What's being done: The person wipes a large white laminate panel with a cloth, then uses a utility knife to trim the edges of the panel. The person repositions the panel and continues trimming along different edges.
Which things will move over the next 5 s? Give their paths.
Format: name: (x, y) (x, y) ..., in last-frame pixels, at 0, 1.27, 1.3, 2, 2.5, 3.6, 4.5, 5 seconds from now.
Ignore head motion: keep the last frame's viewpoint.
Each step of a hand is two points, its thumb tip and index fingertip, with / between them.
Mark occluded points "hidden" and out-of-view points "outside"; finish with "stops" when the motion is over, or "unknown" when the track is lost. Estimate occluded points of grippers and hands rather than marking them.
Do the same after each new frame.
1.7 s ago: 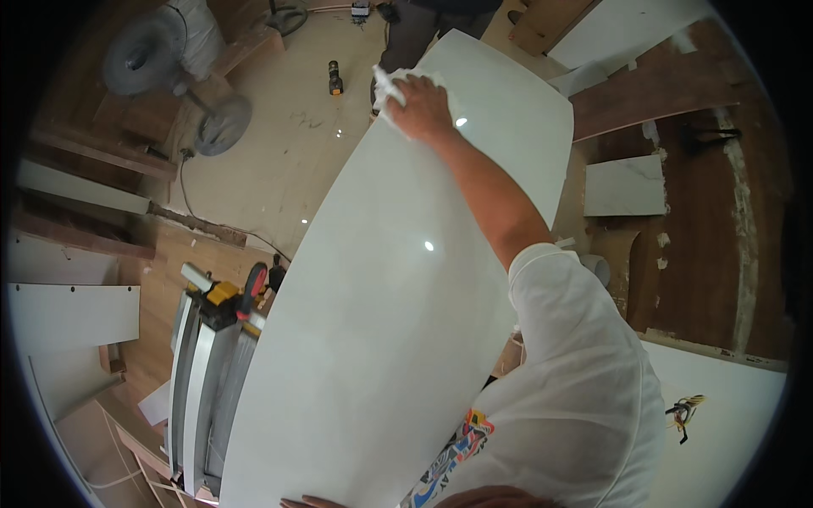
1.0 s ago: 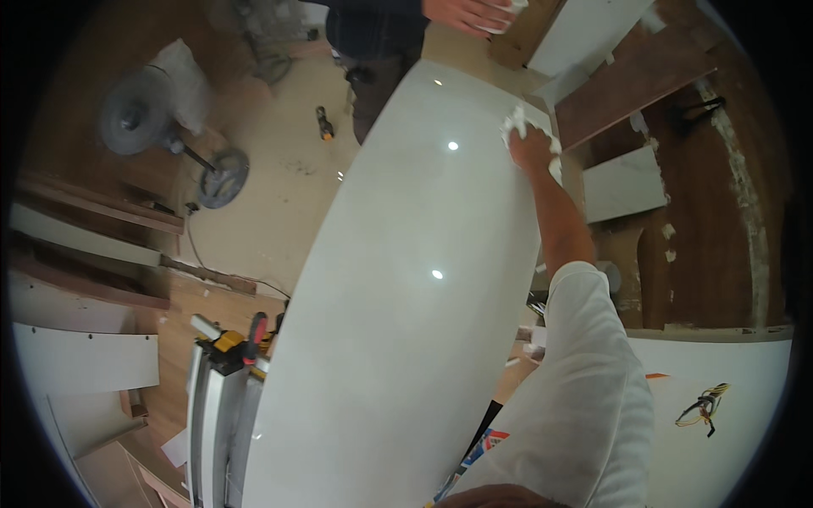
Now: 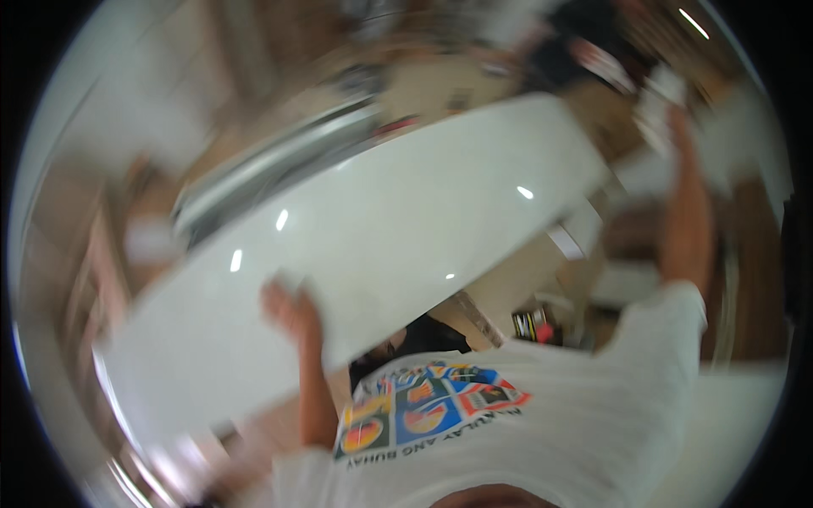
white cloth: (659, 104) (286, 296) (272, 301) (139, 406) (240, 330) (147, 429) (324, 269) (168, 310)
left hand: (305, 286)/(278, 277) (174, 443)/(179, 438) (168, 439)/(173, 433) (175, 442)/(176, 438) (147, 465)/(154, 462) (141, 447)/(145, 433) (151, 456)/(153, 450) (157, 453)/(160, 447)
right hand: (675, 103)/(686, 93) (271, 288)/(277, 262) (258, 295)/(260, 269) (135, 423)/(125, 409) (231, 322)/(237, 301) (145, 447)/(138, 438) (308, 254)/(332, 239) (157, 309)/(157, 287)

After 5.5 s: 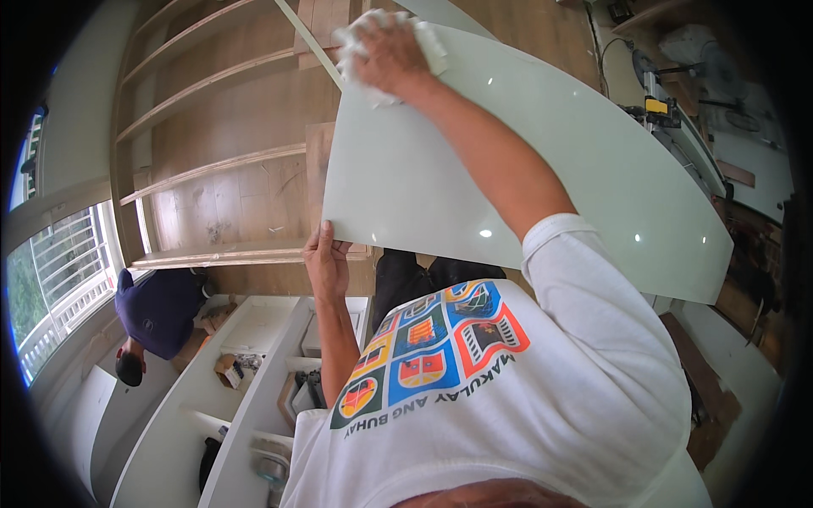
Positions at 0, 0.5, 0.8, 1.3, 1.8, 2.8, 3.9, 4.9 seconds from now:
white cloth: (387, 53) (411, 145) (569, 128) (656, 176) (539, 109) (655, 173) (385, 125) (379, 201)
left hand: (321, 224)/(334, 217) (310, 204)/(305, 199) (312, 156)/(300, 180) (291, 161)/(286, 187) (326, 151)/(315, 179) (283, 175)/(287, 199) (369, 164)/(365, 185) (300, 204)/(314, 194)
right hand: (354, 55)/(356, 31) (373, 165)/(369, 130) (563, 118)/(571, 99) (663, 166)/(667, 165) (517, 95)/(535, 76) (661, 164)/(666, 167) (366, 145)/(360, 123) (348, 226)/(342, 209)

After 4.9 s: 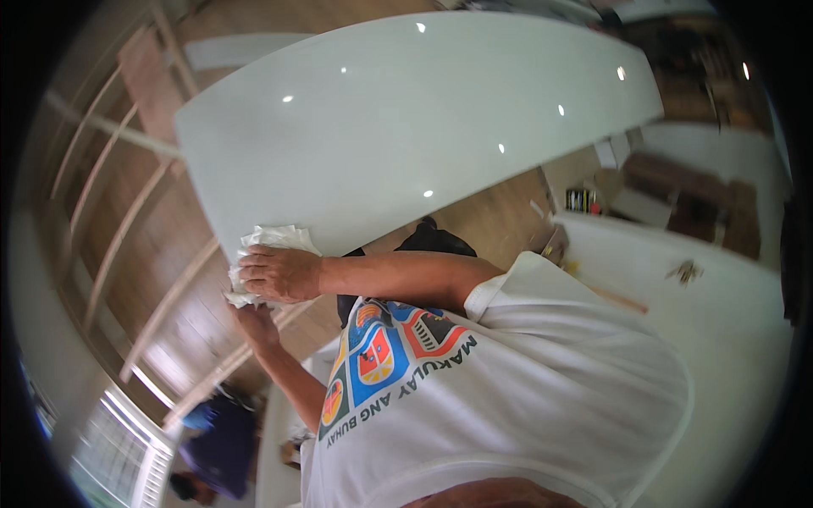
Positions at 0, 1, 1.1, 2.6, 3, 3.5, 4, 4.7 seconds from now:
white cloth: (273, 254) (526, 130) (530, 129) (631, 105) (640, 98) (639, 91) (642, 97) (625, 55)
left hand: (226, 296)/(235, 279) (424, 116)/(391, 94) (419, 117)/(385, 95) (590, 80)/(582, 68) (622, 116)/(615, 106) (604, 109)/(598, 105) (600, 107)/(589, 104) (604, 101)/(594, 98)
right hand: (264, 291)/(250, 281) (517, 128)/(525, 107) (523, 125)/(530, 105) (631, 98)/(632, 96) (639, 92)/(633, 89) (634, 91)/(636, 83) (637, 98)/(641, 90) (623, 47)/(624, 42)

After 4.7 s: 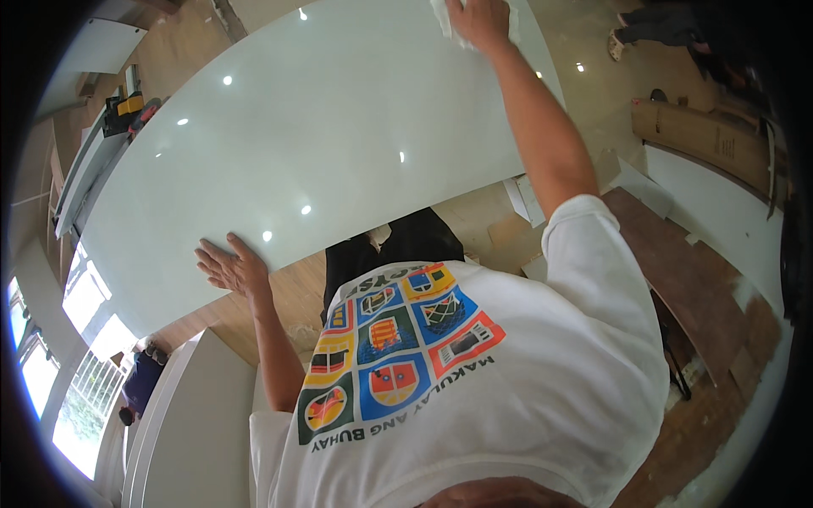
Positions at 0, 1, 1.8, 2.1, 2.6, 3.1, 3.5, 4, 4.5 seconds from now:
white cloth: (460, 19) (257, 230) (153, 267) (138, 277) (141, 272) (141, 288) stops
left hand: (230, 235)/(201, 243) (310, 251)/(289, 233) outside outside (151, 507)/(151, 503) (123, 493)/(119, 485) (174, 344)/(176, 326) (272, 315)/(277, 301) (393, 229)/(399, 218)
right hand: outside (243, 217)/(235, 186) (178, 282)/(166, 266) (164, 295)/(152, 279) (159, 291)/(153, 276) (287, 344)/(294, 340) (301, 361)/(300, 361) (361, 349)/(366, 346) (373, 325)/(375, 323)

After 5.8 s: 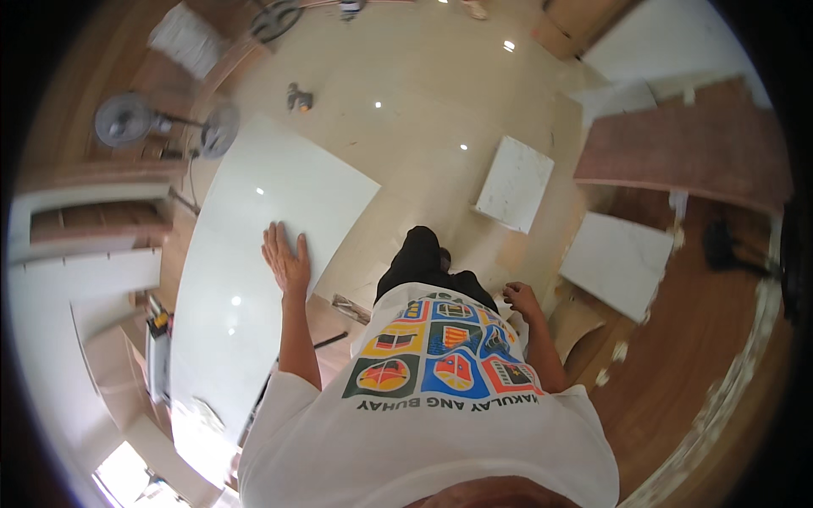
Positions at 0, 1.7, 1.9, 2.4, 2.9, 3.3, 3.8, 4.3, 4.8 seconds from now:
left hand: (300, 237)/(278, 224) (312, 176)/(293, 196) (290, 174)/(274, 193) (258, 183)/(246, 205) (226, 175)/(223, 184) (190, 223)/(196, 226) (198, 214)/(206, 219) (194, 231)/(206, 236) (200, 246)/(213, 251)
right hand: (503, 289)/(503, 287) (453, 73)/(452, 75) (452, 68)/(452, 70) (355, 25)/(357, 29) (301, 43)/(303, 44) (225, 103)/(231, 100) (150, 302)/(151, 302) (175, 344)/(176, 349) (175, 347)/(174, 355)

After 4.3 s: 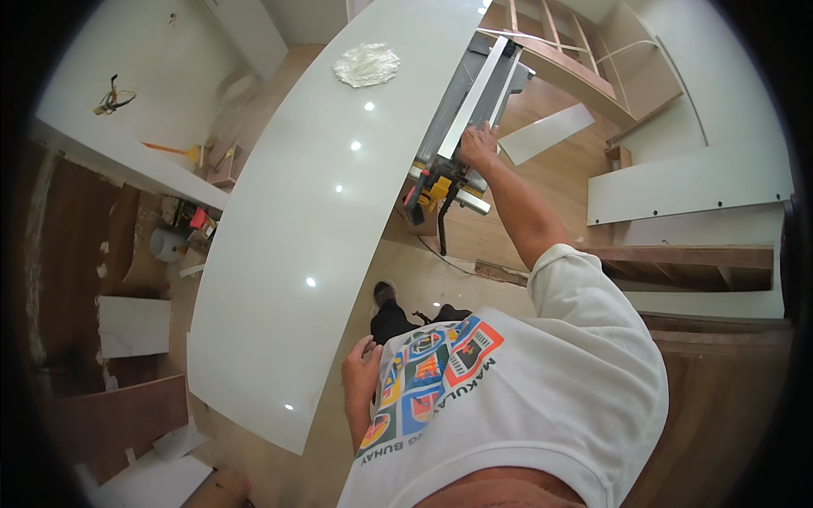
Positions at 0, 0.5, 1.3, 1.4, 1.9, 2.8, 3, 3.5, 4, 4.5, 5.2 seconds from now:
large white laminate panel: (324, 184) (324, 184) (324, 184) (324, 184) (324, 184) (301, 280) (314, 278) (342, 252) (358, 276) (318, 297) (332, 287)
black and yellow utility knife: hidden hidden (504, 133) (469, 173) (382, 301) (347, 370) (352, 378) (376, 412) (290, 394) (243, 381) (219, 367)
left hand: (380, 347)/(370, 338) (360, 334)/(351, 325) (357, 346)/(347, 343) (350, 357)/(339, 354) (268, 436)/(253, 445) (261, 409)/(260, 400) (245, 409)/(235, 399) (205, 351)/(196, 338) (218, 346)/(222, 333) (210, 369)/(210, 360) (209, 362)/(213, 360)
right hand: (463, 147)/(467, 137) (463, 143)/(470, 127) (508, 128)/(514, 109) (464, 176)/(457, 158) (368, 297)/(369, 292) (330, 372)/(341, 359) (337, 376)/(349, 365) (361, 402)/(377, 394) (278, 390)/(292, 380) (235, 376)/(252, 369) (219, 373)/(220, 361)

